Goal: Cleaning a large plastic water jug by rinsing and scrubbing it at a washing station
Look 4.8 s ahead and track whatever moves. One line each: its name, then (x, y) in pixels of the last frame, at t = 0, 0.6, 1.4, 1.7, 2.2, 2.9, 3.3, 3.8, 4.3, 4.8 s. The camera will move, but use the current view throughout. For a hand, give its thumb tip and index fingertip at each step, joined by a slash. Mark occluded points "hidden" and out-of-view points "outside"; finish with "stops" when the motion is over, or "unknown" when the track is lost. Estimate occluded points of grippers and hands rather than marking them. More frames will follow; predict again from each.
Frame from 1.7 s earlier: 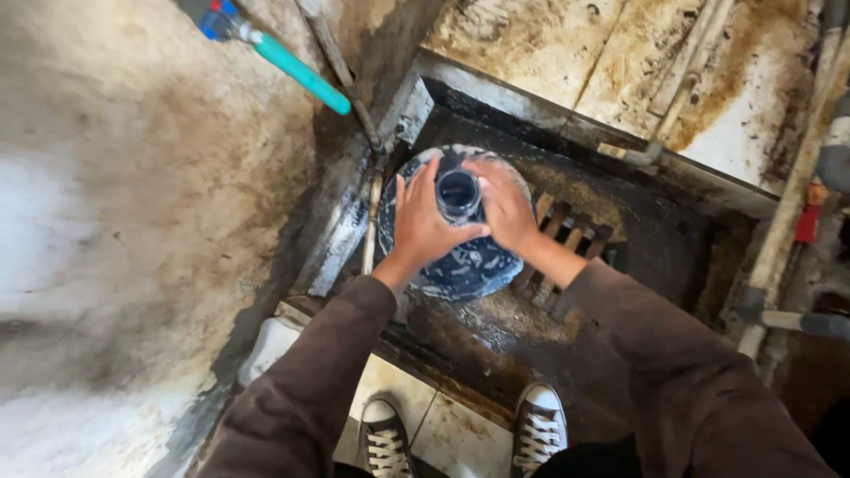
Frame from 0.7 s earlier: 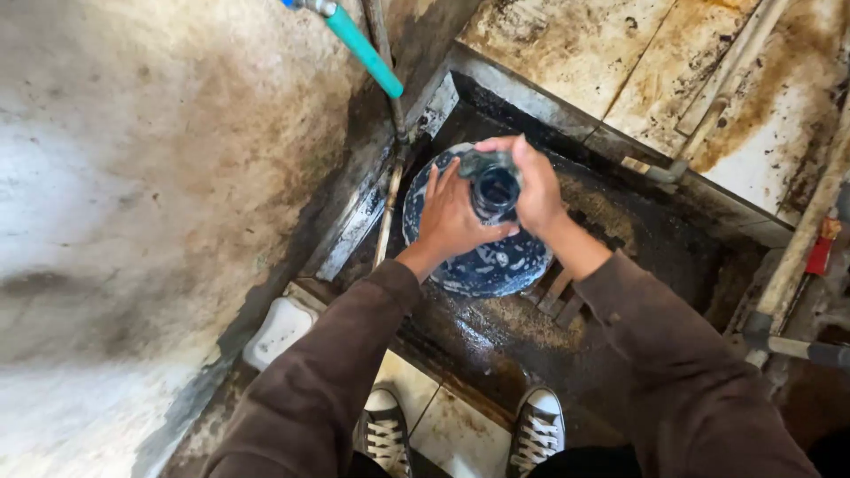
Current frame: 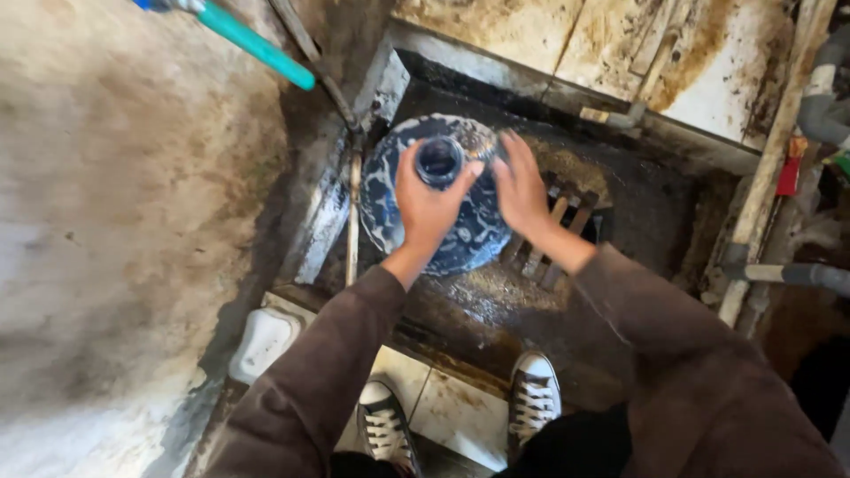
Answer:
large blue plastic water jug: (437, 197) (427, 201) (426, 203) (427, 211) (431, 203) (429, 211) (433, 201) (462, 175) (445, 218) (469, 182)
green scouring pad: (499, 149) (448, 202) hidden hidden hidden hidden hidden (511, 114) (490, 130) (470, 146)
left hand: (482, 170)/(431, 142) (444, 164)/(402, 144) (451, 157)/(405, 142) (459, 175)/(404, 148) (449, 217)/(405, 151) (466, 191)/(422, 153) (444, 156)/(414, 135) (457, 169)/(430, 137) (423, 267)/(401, 284) (436, 281)/(411, 262)
right hand: (498, 164)/(504, 136) (446, 253)/(444, 211) (448, 162)/(435, 140) (456, 160)/(453, 136) (441, 176)/(419, 153) (446, 147)/(437, 129) (480, 127)/(472, 119) (507, 119)/(503, 99) (433, 184)/(433, 154) (454, 180)/(453, 156)

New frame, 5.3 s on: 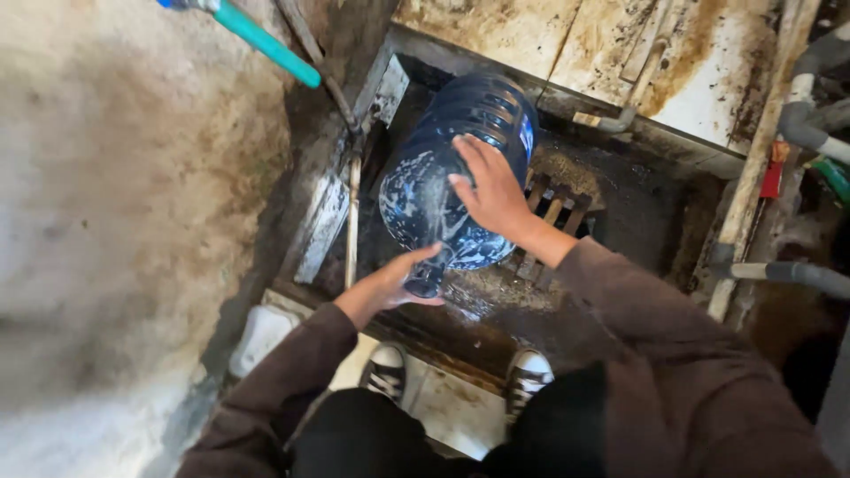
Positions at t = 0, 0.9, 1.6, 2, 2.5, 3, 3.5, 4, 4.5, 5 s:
large blue plastic water jug: (458, 175) (456, 172) (472, 179) (483, 182) (467, 172) (494, 181) (476, 173) (479, 171) (488, 175) (469, 167)
left hand: (447, 247)/(436, 255) (451, 283)/(447, 288) (464, 288)/(460, 288) (459, 278)/(455, 288) (456, 284)/(444, 278) (463, 284)/(460, 290) (458, 284)/(440, 268) (463, 283)/(438, 267) (457, 275)/(441, 268) (458, 270)/(446, 266)
right hand: (453, 176)/(453, 141) (514, 196)/(513, 183) (457, 177)/(462, 168) (545, 228)/(547, 216) (522, 209)/(522, 199) (550, 218)/(546, 210) (507, 201)/(512, 189) (511, 200)/(513, 187) (539, 226)/(540, 211) (453, 203)/(462, 179)

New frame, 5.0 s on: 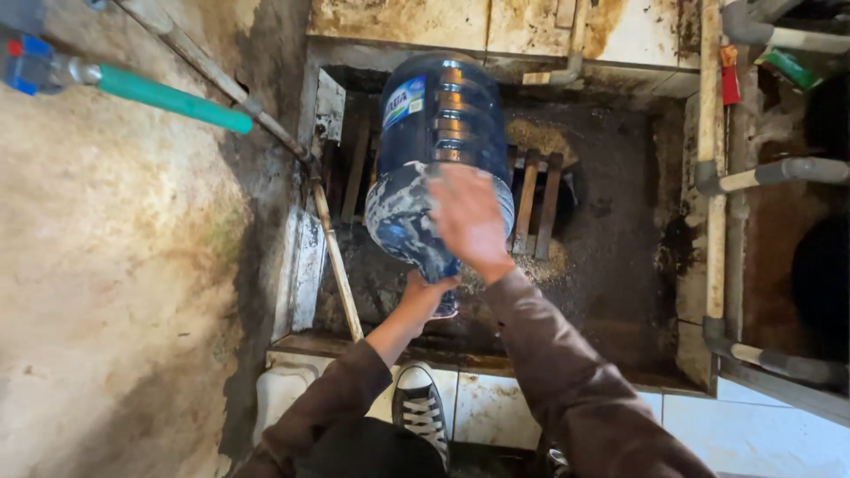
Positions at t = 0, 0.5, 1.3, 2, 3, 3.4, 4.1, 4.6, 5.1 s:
large blue plastic water jug: (441, 162) (462, 166) (459, 150) (457, 157) (471, 166) (482, 166) (454, 163) (477, 178) (486, 175)
left hand: (463, 269)/(448, 269) (473, 278)/(468, 278) (470, 268)/(469, 274) (467, 271)/(445, 259) (462, 287)/(439, 281) (465, 298)/(451, 288) (452, 285)/(422, 262) (418, 286)/(394, 236) (420, 196)/(380, 186)
right hand: (438, 205)/(440, 177) (440, 200)/(438, 176) (454, 198)/(456, 172) (528, 199)/(522, 180) (450, 193)/(451, 175) (419, 195)/(427, 182) (468, 212)/(471, 189) (441, 236)/(448, 207) (435, 256)/(442, 228)

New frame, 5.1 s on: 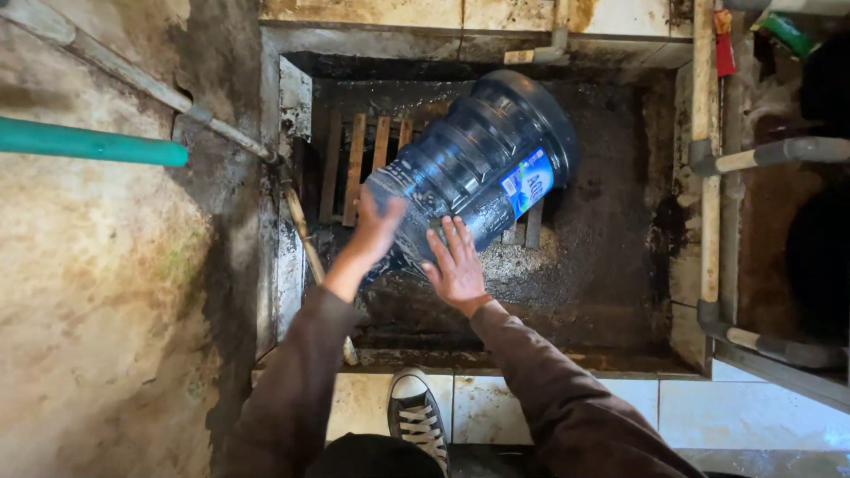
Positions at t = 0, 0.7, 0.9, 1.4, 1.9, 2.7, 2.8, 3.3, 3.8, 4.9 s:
large blue plastic water jug: (471, 173) (465, 172) (466, 173) (466, 168) (470, 173) (468, 183) (467, 181) (467, 177) (475, 181) (482, 193)
left hand: (402, 201)/(358, 190) (409, 201)/(362, 177) (402, 197)/(365, 172) (397, 186)/(386, 161) (418, 214)/(384, 173) (450, 252)/(380, 194) (452, 258)/(387, 198) (450, 252)/(385, 194) (441, 249)/(402, 170) (441, 237)/(405, 162)
right hand: (423, 263)/(428, 232) (487, 180)/(492, 149) (486, 153)/(500, 119) (459, 184)/(457, 154) (444, 196)/(444, 164) (481, 203)/(490, 172) (441, 247)/(433, 211) (444, 218)/(438, 191) (443, 186)/(447, 158) (492, 166)/(497, 148)

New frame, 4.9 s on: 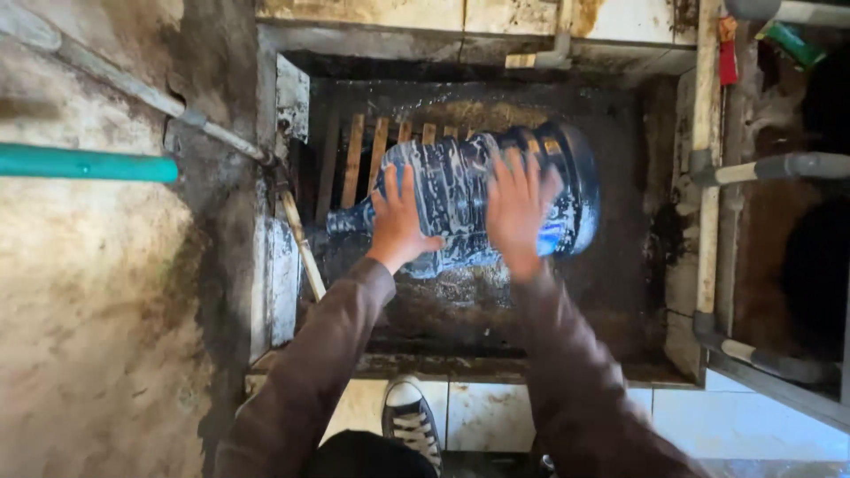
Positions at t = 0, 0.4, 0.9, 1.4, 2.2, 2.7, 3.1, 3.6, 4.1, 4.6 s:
large blue plastic water jug: (481, 199) (479, 204) (478, 206) (479, 201) (481, 217) (488, 226) (462, 190) stops
green scouring pad: hidden hidden hidden hidden hidden (603, 179) (580, 158) (555, 176) (528, 196) (499, 216)
left hand: (439, 243)/(403, 166) (435, 250)/(404, 175) (431, 246)/(406, 170) (435, 247)/(407, 169) (441, 256)/(406, 188) (433, 237)/(382, 212) (399, 203)/(355, 181) (430, 203)/(382, 159) (424, 201)/(381, 160) (421, 201)/(380, 159)
right hand: (491, 173)/(497, 154) (485, 131)/(500, 135) (534, 131)/(542, 132) (532, 141)/(547, 139) (541, 184)/(559, 164) (564, 180)/(592, 180) (551, 163)/(573, 156) (518, 229)/(547, 202) (510, 231)/(530, 211) (464, 237)/(497, 201)

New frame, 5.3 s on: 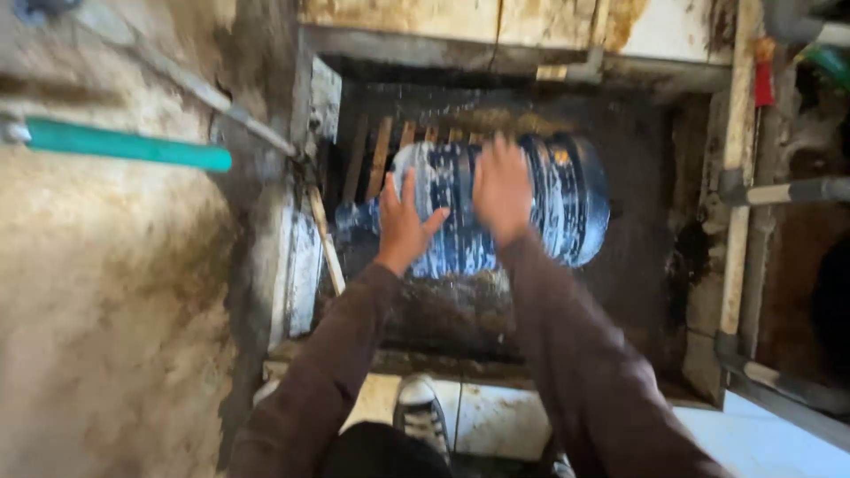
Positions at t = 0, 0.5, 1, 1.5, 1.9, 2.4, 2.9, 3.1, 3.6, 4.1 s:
large blue plastic water jug: (491, 207) (490, 206) (490, 209) (489, 212) (490, 214) (489, 214) (496, 214) (498, 215) (501, 226) (501, 235)
green scouring pad: hidden hidden hidden hidden hidden (516, 220) (554, 230) (564, 154) hidden hidden
left hand: (448, 216)/(412, 175) (437, 209)/(412, 177) (425, 210)/(411, 180) (432, 229)/(411, 190) (445, 236)/(410, 189) (448, 231)/(409, 184) (450, 228)/(413, 181) (449, 231)/(415, 184) (452, 247)/(420, 201) (453, 255)/(422, 207)
right hand: (475, 171)/(482, 156) (450, 174)/(467, 152) (439, 167)/(443, 150) (420, 165)/(433, 157) (464, 222)/(479, 193) (507, 226)/(514, 200) (543, 231)/(554, 206) (558, 169)/(571, 157) (564, 202)/(576, 186) (613, 269)/(622, 260)

